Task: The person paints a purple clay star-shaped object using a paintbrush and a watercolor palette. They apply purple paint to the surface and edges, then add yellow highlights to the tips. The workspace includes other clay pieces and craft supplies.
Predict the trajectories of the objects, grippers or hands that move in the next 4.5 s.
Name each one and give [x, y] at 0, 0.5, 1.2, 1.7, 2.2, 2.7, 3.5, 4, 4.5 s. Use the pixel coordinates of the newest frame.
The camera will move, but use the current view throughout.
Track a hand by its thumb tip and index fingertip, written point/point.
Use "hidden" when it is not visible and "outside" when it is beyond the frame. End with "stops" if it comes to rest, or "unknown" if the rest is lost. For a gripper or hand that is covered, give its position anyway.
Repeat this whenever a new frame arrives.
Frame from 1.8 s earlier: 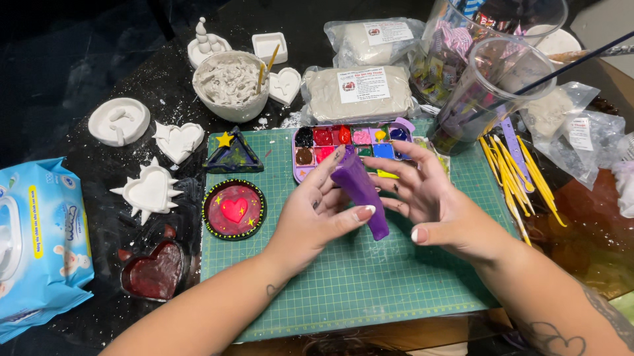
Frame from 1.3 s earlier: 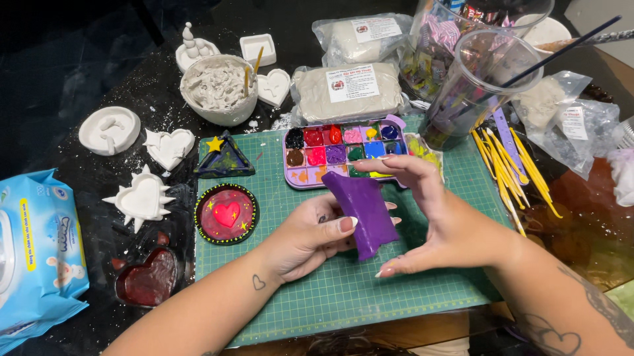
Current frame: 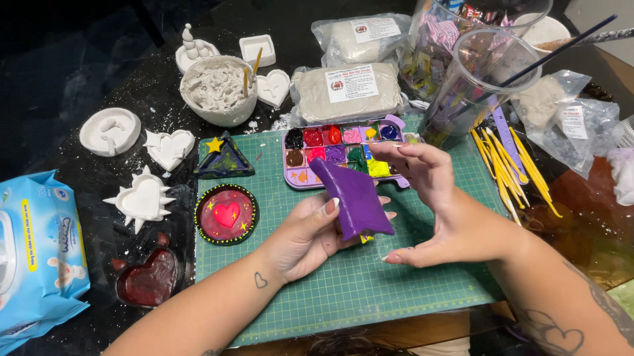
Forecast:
purple clay star-shaped dish: [354, 200] [328, 179] [336, 185] [331, 182] [298, 167] [287, 159] [301, 172] [303, 173] [307, 174]
blue-handled paintbrush: [524, 71] [524, 71] [511, 36] [505, 34] [499, 36] [487, 35] [533, 24] [616, 17] [628, 59]
left hand: [337, 204]/[371, 186] [313, 187]/[337, 162] [321, 190]/[348, 175] [312, 188]/[339, 169] [267, 173]/[307, 150] [254, 163]/[290, 145] [266, 176]/[315, 156] [268, 174]/[310, 158] [274, 176]/[321, 159]
right hand: [389, 255]/[397, 151] [408, 222]/[439, 151] [509, 25]/[494, 48] [488, 39]/[486, 65] [508, 5]/[493, 38] [476, 32]/[479, 57] outside/[535, 19] outside outside

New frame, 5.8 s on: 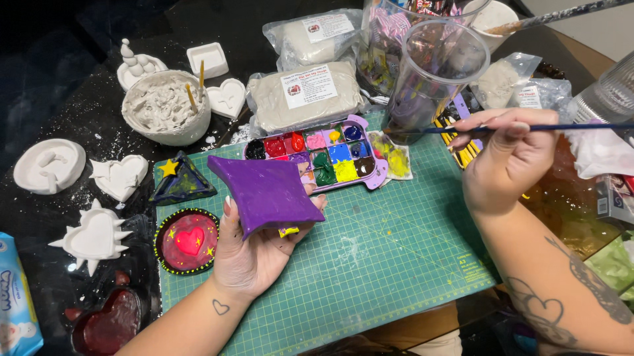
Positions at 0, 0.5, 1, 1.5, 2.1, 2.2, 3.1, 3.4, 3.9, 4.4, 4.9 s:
purple clay star-shaped dish: [267, 193] [267, 191] [269, 192] [267, 192] [268, 192] [269, 191] [283, 205] [281, 203] [272, 192] [279, 197] [278, 198]
blue-handled paintbrush: [520, 128] [501, 114] [509, 156] [492, 161] [510, 126] [511, 124] [510, 162] [495, 128] [475, 150] stops
left hand: [227, 199]/[284, 173] [227, 198]/[284, 171] [233, 197]/[284, 172] [230, 196]/[283, 171] [230, 196]/[283, 171] [232, 195]/[284, 170] [247, 215]/[305, 182] [255, 224]/[297, 180] [254, 213]/[289, 173] [261, 217]/[284, 174] [259, 217]/[287, 175]
right hand: [521, 126]/[500, 122] [456, 104]/[485, 114] [454, 135]/[477, 137] [444, 143]/[470, 147] [495, 102]/[518, 112] [488, 103]/[512, 117] [563, 177]/[509, 147] [542, 135]/[523, 131] [412, 148]/[440, 148] [402, 153]/[426, 154] [402, 153]/[425, 155]

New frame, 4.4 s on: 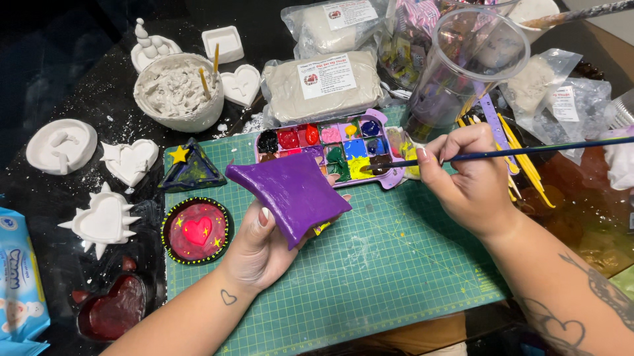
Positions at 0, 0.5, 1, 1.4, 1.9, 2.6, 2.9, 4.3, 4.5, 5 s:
purple clay star-shaped dish: [291, 194] [290, 194] [290, 192] [280, 179] [279, 178] [276, 175] [272, 173] [277, 192] stops
blue-handled paintbrush: [503, 152] [504, 154] [506, 139] [515, 138] [492, 157] [505, 171] [482, 223] [474, 251] [474, 255] [477, 266]
left hand: [271, 214]/[297, 169] [269, 214]/[300, 170] [268, 212]/[297, 173] [259, 191]/[290, 161] [258, 188]/[288, 161] [255, 187]/[287, 156] [265, 198]/[288, 155] [283, 223]/[290, 187] [281, 223]/[290, 190] [278, 223]/[290, 195]
right hand: [423, 153]/[450, 156] [424, 153]/[450, 157] [446, 132]/[467, 145] [517, 114]/[545, 128] [430, 149]/[453, 157] [517, 154]/[544, 168] [480, 217]/[509, 226] [474, 232]/[439, 241] [477, 237]/[456, 257] [481, 262]/[442, 262]

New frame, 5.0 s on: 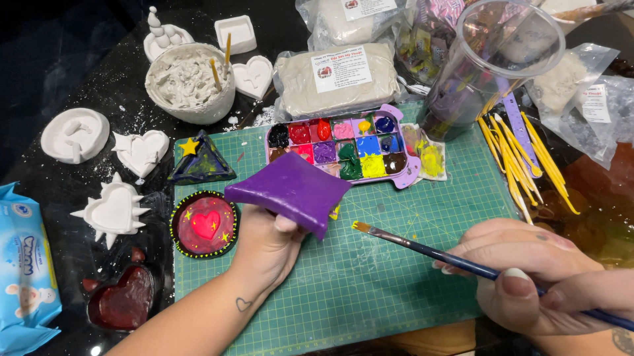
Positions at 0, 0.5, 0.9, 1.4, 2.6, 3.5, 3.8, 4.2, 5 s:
purple clay star-shaped dish: [292, 192] [298, 176] [301, 178] [303, 189] [303, 194] stops
blue-handled paintbrush: [500, 277] [513, 259] [513, 251] [514, 239] [504, 254] [505, 272] [507, 274] [496, 281] [508, 264]
left hand: [289, 221]/[301, 191] [298, 201]/[304, 173] [296, 201]/[304, 174] [294, 219]/[317, 180] [309, 239]/[304, 198] [312, 242]/[299, 181] [312, 243]/[299, 181] [313, 244]/[292, 168] [313, 245]/[300, 184]
right hand: [506, 274]/[460, 270] [542, 250]/[478, 256] [540, 237]/[480, 252] [536, 229]/[487, 248] [514, 245]/[560, 260] [491, 261]/[536, 281] [491, 258]/[540, 281] [472, 265]/[449, 256] [498, 247]/[549, 263]

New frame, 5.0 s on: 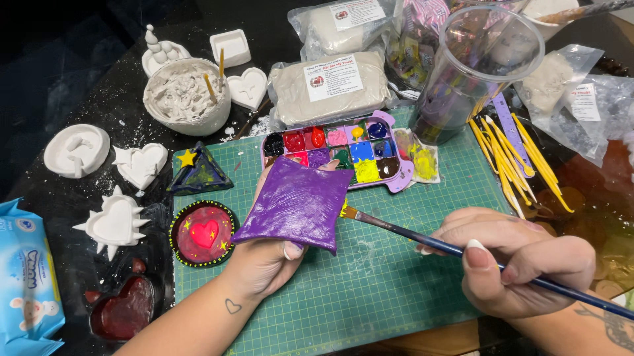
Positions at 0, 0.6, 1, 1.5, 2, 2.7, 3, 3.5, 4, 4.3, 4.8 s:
blue-handled paintbrush: [490, 262] [487, 275] [476, 285] [471, 287] [460, 290] [466, 285] [496, 248] stops
left hand: [307, 250]/[293, 191] [307, 254]/[282, 174] [307, 254]/[282, 173] [301, 244]/[296, 203] [299, 237]/[294, 196] [298, 239]/[293, 197] [297, 250]/[299, 203] [296, 253]/[298, 204] [296, 253]/[298, 208] stops
right hand: [481, 246]/[528, 260] [471, 258]/[447, 262] [456, 271]/[426, 255] [458, 278]/[432, 254] [453, 286]/[427, 261] [464, 282]/[439, 254] [508, 231]/[551, 250] [494, 233]/[541, 248] [491, 233]/[533, 248] [491, 232]/[534, 247] [494, 231]/[539, 246]

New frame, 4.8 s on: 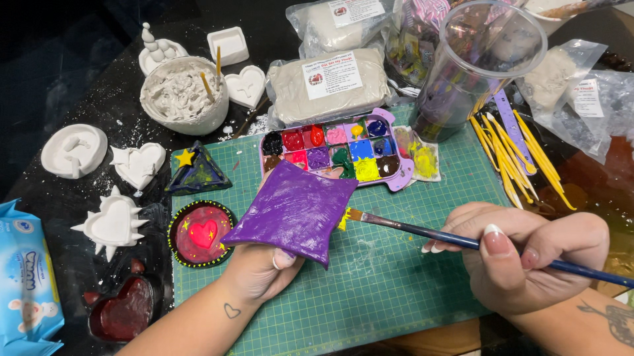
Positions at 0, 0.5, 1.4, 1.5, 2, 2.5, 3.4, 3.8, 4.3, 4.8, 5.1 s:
purple clay star-shaped dish: [294, 213] [293, 212] [296, 213] [295, 213] [295, 212] [295, 212] [295, 211] [294, 213] [291, 202] stops
blue-handled paintbrush: [495, 248] [497, 255] [494, 258] [495, 260] [489, 277] [495, 280] [495, 287] [496, 282] [470, 297] [443, 298] [444, 296]
left hand: [295, 256]/[299, 210] [295, 255]/[299, 208] [295, 256]/[299, 206] [297, 255]/[299, 205] [299, 256]/[297, 204] [307, 259]/[289, 182] [304, 257]/[296, 194] [302, 256]/[296, 196] [297, 233]/[291, 185] [301, 212]/[309, 191] [303, 214]/[309, 192]
right hand: [495, 231]/[541, 246] [502, 239]/[548, 258] [495, 242]/[540, 262] [495, 244]/[539, 263] [478, 256]/[443, 261] [493, 258]/[453, 264] [496, 270]/[459, 270] [486, 264]/[450, 268] [471, 293]/[445, 270] [432, 297]/[467, 308] [431, 288]/[419, 276]

